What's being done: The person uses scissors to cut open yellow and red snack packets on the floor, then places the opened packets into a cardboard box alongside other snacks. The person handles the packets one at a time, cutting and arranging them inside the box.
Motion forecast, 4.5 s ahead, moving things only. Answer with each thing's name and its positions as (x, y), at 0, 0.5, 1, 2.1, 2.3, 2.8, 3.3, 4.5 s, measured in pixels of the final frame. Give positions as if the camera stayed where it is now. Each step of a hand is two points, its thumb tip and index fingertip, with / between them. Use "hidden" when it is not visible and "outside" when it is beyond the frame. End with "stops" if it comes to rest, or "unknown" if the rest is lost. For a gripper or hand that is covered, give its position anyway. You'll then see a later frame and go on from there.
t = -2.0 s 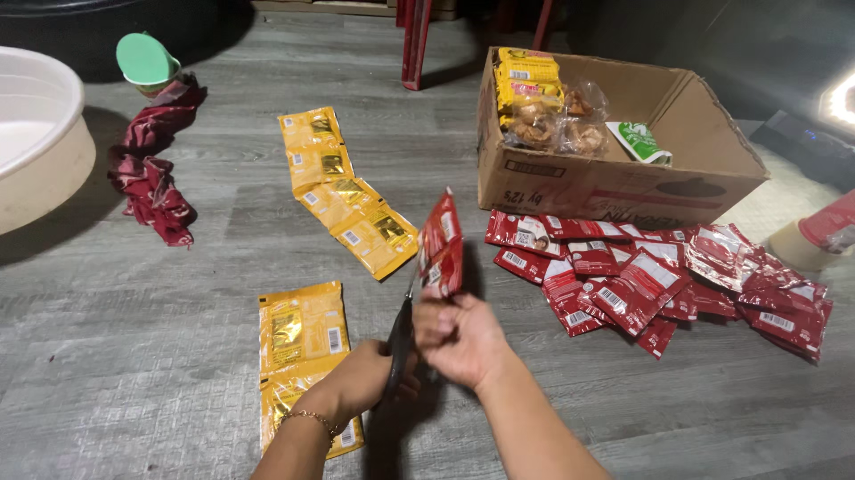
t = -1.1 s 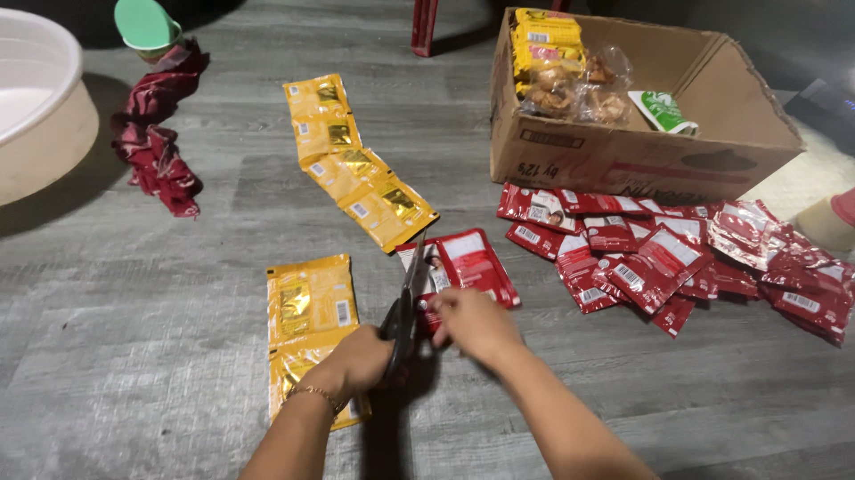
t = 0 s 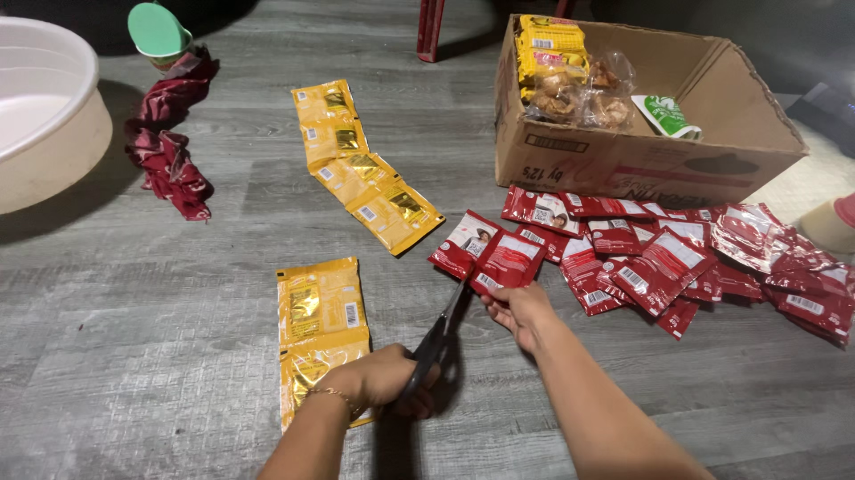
black scissors: (434, 341) (443, 339) (441, 338) (440, 341) (441, 342) (438, 349) (443, 339) (456, 310)
red sachet with portrait: (466, 245) (460, 252) (460, 254) (459, 256) (459, 256) (459, 257) (451, 261) (448, 260)
red sachet with white label: (510, 264) (507, 269) stops
left hand: (436, 374)/(427, 389) (443, 375)/(433, 391) (440, 375)/(432, 390) (441, 382)/(432, 397) (441, 379)/(432, 396) (437, 390)/(433, 402) (444, 379)/(438, 389) (459, 344)/(460, 358)
right hand: (494, 288)/(493, 285) (492, 295)/(498, 289) (491, 297)/(498, 287) (490, 299)/(498, 291) (490, 300)/(497, 290) (490, 301)/(497, 289) (485, 306)/(486, 293) (480, 307)/(484, 292)

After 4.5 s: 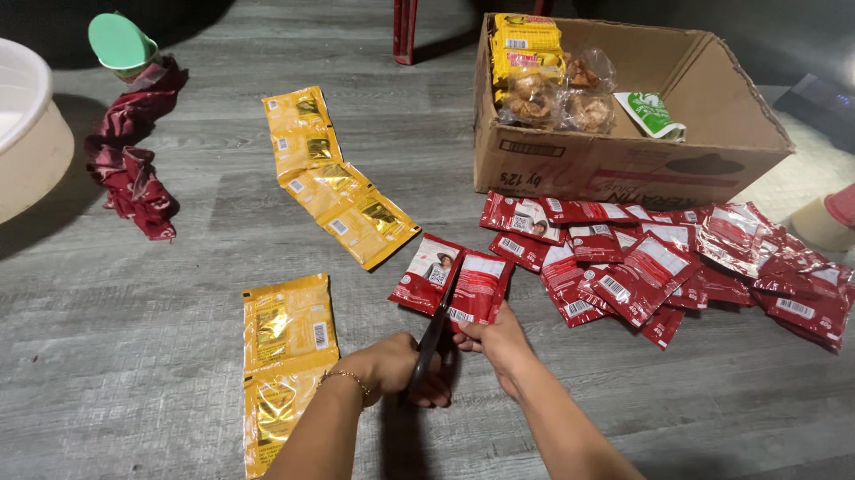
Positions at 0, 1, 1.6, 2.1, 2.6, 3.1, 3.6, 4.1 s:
black scissors: (434, 328) (440, 305) (351, 275) (360, 273) (244, 275) (286, 302) (363, 333) (344, 393)
red sachet with portrait: (426, 275) (421, 268) (443, 253) (481, 260) hidden hidden hidden hidden
red sachet with white label: (478, 289) (494, 287) (403, 271) (482, 223) (587, 229) stops
short yellow sachet strip: (290, 363) (290, 363) (290, 363) (290, 363) (290, 363) (362, 330) (379, 292) (412, 280)
left hand: (438, 364)/(439, 378) (439, 343)/(446, 347) (359, 315)/(342, 317) (364, 313)/(349, 309) (266, 317)/(230, 327) (300, 334)/(290, 354) (361, 371)/(368, 386) (353, 428)/(374, 446)
right hand: (461, 323)/(465, 306) (485, 315)/(488, 296) (413, 290)/(461, 290) (503, 258)/(514, 249) (459, 321)/(456, 322) (415, 298)/(415, 285) (438, 315)/(477, 312) (480, 265)/(461, 268)

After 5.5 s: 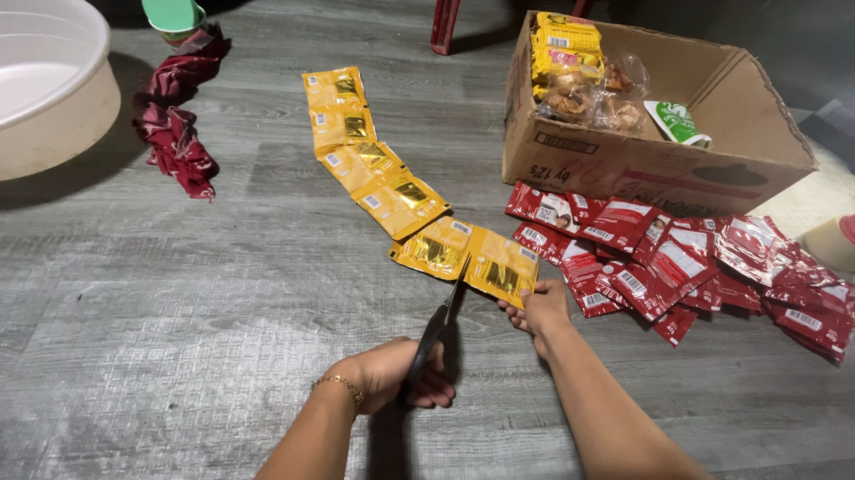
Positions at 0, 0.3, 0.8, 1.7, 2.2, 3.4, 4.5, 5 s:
black scissors: (433, 331) (437, 326) (439, 313) (451, 294) (461, 290) (349, 256) (425, 317) (442, 310)
short yellow sachet strip: (465, 260) (467, 256) (466, 256) (477, 252) (450, 245) (479, 226) (581, 267) (581, 267)
yellow sachet: hidden hidden hidden hidden (511, 274) (613, 300) stops
long yellow sachet strip: (362, 156) (362, 156) (362, 156) (362, 156) (362, 156) (362, 156) (440, 210) (446, 210)
left hand: (442, 357)/(443, 375) (441, 360)/(443, 378) (441, 343)/(441, 362) (454, 324)/(455, 341) (460, 316)/(465, 332) (361, 283)/(364, 299) (423, 346)/(420, 367) (444, 338)/(447, 358)
right hand: (525, 289)/(533, 286) (527, 286)/(536, 282) (522, 292)/(532, 283) (525, 292)/(534, 285) (524, 299)/(531, 292) (438, 270)/(430, 242) (517, 272)/(508, 277) (521, 283)/(506, 278)

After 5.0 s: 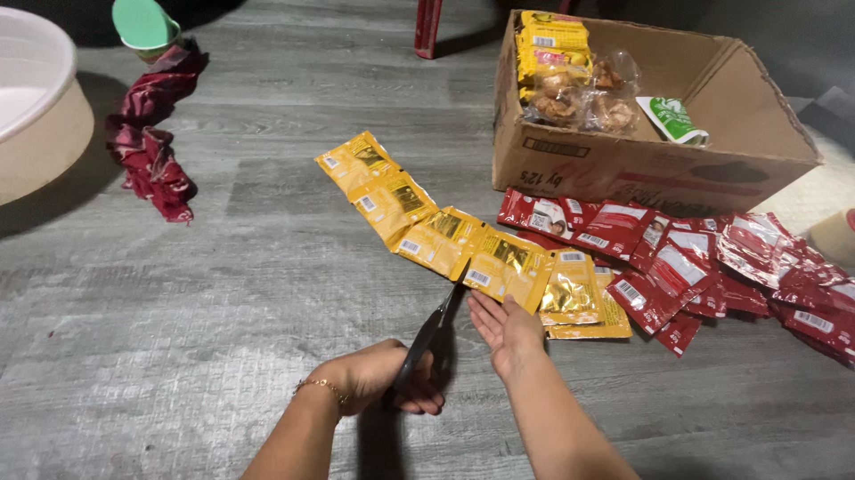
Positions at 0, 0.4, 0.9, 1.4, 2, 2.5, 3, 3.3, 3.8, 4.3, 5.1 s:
black scissors: (427, 333) (426, 335) (429, 322) (441, 305) (454, 289) (461, 279) (383, 269) (348, 299) (340, 321) (341, 334) (373, 308)
long yellow sachet strip: (427, 227) (428, 225) (426, 225) (429, 224) (428, 222) (396, 198) (396, 198) (387, 192) (366, 195) (393, 230) (404, 233)
yellow sachet: hidden hidden hidden hidden hidden (516, 265) (527, 279) stops
left hand: (430, 364)/(434, 384) (426, 369)/(431, 384) (429, 356)/(434, 370) (440, 341)/(446, 357) (456, 321)/(461, 335) (466, 307)/(466, 322) (390, 297)/(396, 315) (353, 326)/(363, 341) (339, 357)/(348, 369) (337, 371)/(351, 386) (376, 336)/(374, 352)
right hand: (511, 297)/(496, 292) (509, 299)/(495, 293) (505, 296)/(495, 292) (505, 298)/(494, 293) (504, 297)/(494, 294) (508, 299)/(497, 294) (453, 265)/(450, 271) (447, 248)/(453, 262) (432, 228)/(431, 221) (501, 262)/(499, 258) (506, 270)/(498, 269)

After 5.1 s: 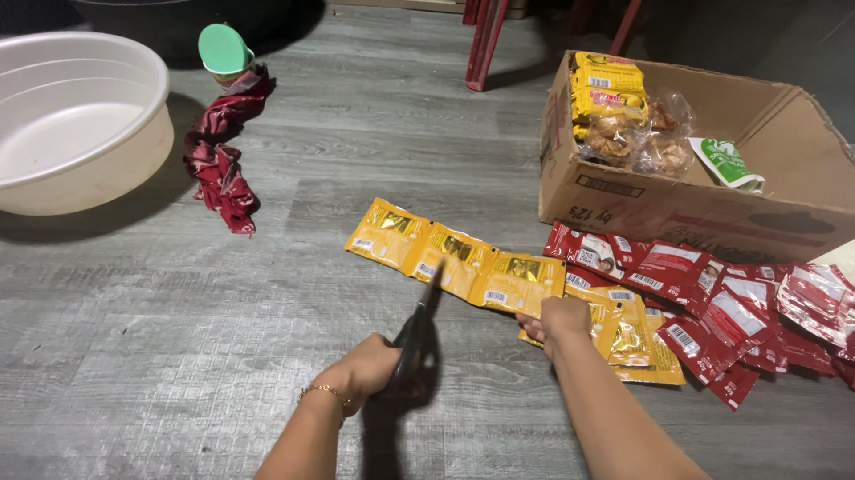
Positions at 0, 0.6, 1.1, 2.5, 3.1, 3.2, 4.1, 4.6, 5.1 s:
black scissors: (418, 331) (412, 368) (414, 373) (447, 359) (462, 334) (463, 332) (479, 310) (467, 312) (361, 315)
long yellow sachet strip: (453, 260) (451, 259) (456, 264) (461, 265) (465, 264) (466, 263) (443, 245) stops
yellow sachet: hidden hidden hidden hidden hidden hidden (535, 296) (596, 282) (577, 271)
left hand: (420, 358)/(417, 374) (404, 402)/(418, 423) (406, 411)/(422, 425) (448, 393)/(458, 410) (460, 364)/(466, 382) (463, 367)/(469, 386) (480, 338)/(478, 354) (476, 328)/(484, 342) (364, 343)/(373, 374)
right hand: (549, 302)/(540, 301) (546, 307)/(542, 304) (554, 311)/(547, 304) (556, 316)/(554, 303) (551, 312)/(555, 305) (551, 312)/(554, 306) (552, 316)/(557, 308) (613, 306)/(615, 304) (503, 291)/(501, 297)

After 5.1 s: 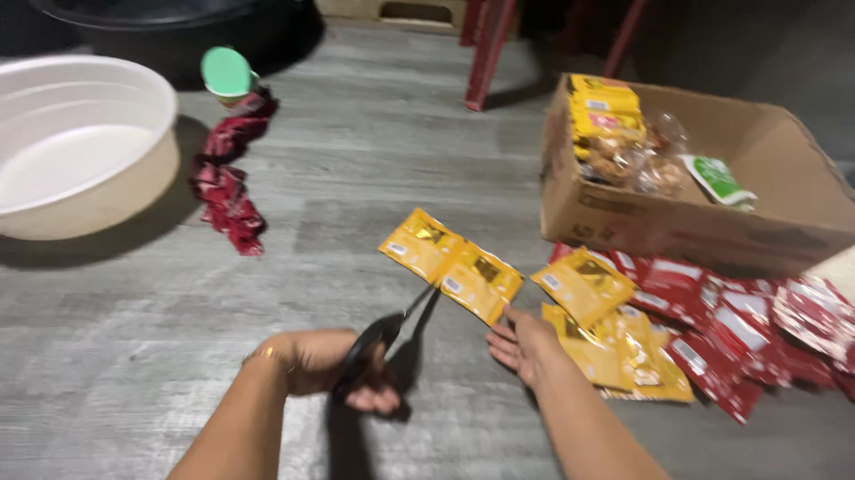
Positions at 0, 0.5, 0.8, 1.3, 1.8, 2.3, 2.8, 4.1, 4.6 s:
black scissors: (381, 336) (384, 342) (392, 336) (396, 344) (413, 340) (421, 334) (428, 328) (447, 310) (357, 250)
long yellow sachet strip: (452, 264) (452, 264) (457, 265) (460, 272) (461, 274) (460, 276) (463, 278) (431, 259) (431, 259)
yellow sachet: hidden hidden hidden hidden hidden hidden hidden (495, 301) (505, 273)
left hand: (385, 364)/(394, 395) (384, 368)/(386, 386) (390, 360)/(395, 382) (393, 377)/(401, 391) (411, 371)/(413, 388) (418, 364)/(423, 378) (428, 356)/(430, 371) (447, 341)/(451, 350) (340, 286)/(342, 282)
right hand: (511, 309)/(509, 314) (495, 308)/(489, 316) (497, 312)/(489, 315) (507, 318)/(506, 323) (506, 319)/(506, 326) (505, 324)/(507, 329) (506, 326)/(507, 330) (510, 326)/(508, 328) (535, 289)/(530, 286)

